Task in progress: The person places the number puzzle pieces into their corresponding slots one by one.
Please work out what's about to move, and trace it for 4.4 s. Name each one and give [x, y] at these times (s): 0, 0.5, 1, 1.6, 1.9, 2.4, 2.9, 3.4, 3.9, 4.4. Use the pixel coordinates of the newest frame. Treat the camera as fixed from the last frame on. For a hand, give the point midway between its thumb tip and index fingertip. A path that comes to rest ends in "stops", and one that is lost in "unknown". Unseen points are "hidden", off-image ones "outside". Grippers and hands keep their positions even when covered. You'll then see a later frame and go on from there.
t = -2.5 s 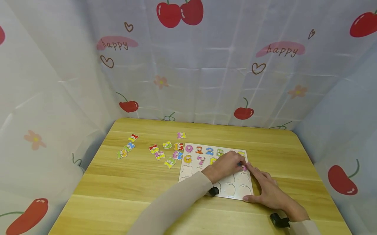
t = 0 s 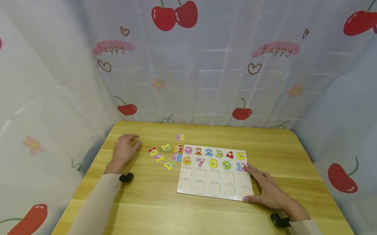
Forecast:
yellow and red number 11 piece: [129, 140] [125, 139] [127, 139] [142, 137] [159, 146] [183, 165] [187, 171] stops
left hand: [141, 139] [129, 137] [128, 138] [143, 138] [160, 147] [184, 165] [189, 171] [190, 172] [185, 168] [162, 151]

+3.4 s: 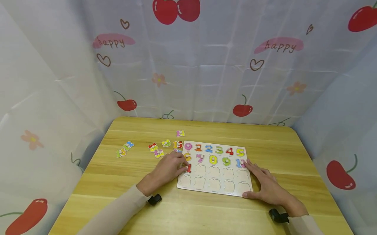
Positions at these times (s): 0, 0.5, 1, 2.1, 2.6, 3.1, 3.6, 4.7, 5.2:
green and blue number 12 piece: [128, 146] [128, 146] [128, 146] [129, 145] [130, 145] [136, 141] [155, 142] [201, 171] [202, 170]
left hand: [190, 168] [185, 164] [162, 147] [129, 145] [129, 145] [135, 142] [154, 144] [200, 170] [202, 169]

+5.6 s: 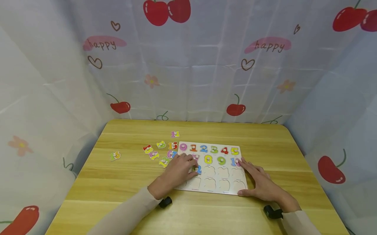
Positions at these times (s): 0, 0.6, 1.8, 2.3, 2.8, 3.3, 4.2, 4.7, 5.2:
yellow and green number 13 piece: [164, 163] [164, 163] [166, 161] [170, 161] [182, 160] [199, 166] [212, 171] stops
left hand: [199, 171] [197, 169] [166, 162] [170, 160] [183, 160] [199, 164] [212, 169] stops

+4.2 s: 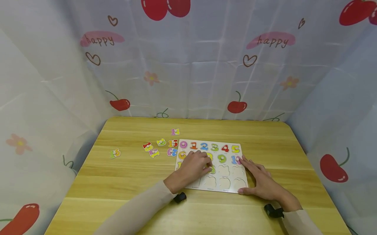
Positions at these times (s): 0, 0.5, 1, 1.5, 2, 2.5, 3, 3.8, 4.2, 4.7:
purple and yellow number 14 piece: [176, 132] [176, 132] [176, 132] [176, 132] [176, 132] [176, 132] [177, 132] [176, 132] [179, 133] [191, 144]
left hand: [213, 167] [214, 168] [212, 169] [205, 163] [189, 142] [180, 132] [178, 132] [177, 132] [180, 133] [192, 144]

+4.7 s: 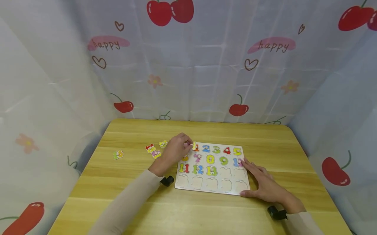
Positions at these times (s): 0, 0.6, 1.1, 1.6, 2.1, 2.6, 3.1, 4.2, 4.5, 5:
purple and yellow number 14 piece: [193, 146] [214, 165] [228, 173] stops
orange and red number 15 piece: [176, 145] [176, 145] [176, 145] [176, 145] [176, 145] [176, 145] [176, 145] [176, 145] [177, 143] [186, 143]
left hand: [194, 146] [216, 163] [228, 172] [229, 173] [225, 171] [205, 158] [183, 146] [178, 144] [179, 142] [187, 143]

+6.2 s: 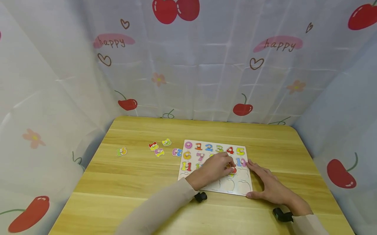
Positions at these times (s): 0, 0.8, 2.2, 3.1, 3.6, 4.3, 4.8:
orange and red number 15 piece: [233, 170] [244, 175] stops
left hand: [235, 168] [247, 174] [223, 163] [178, 152] [149, 147] [127, 152] [127, 152]

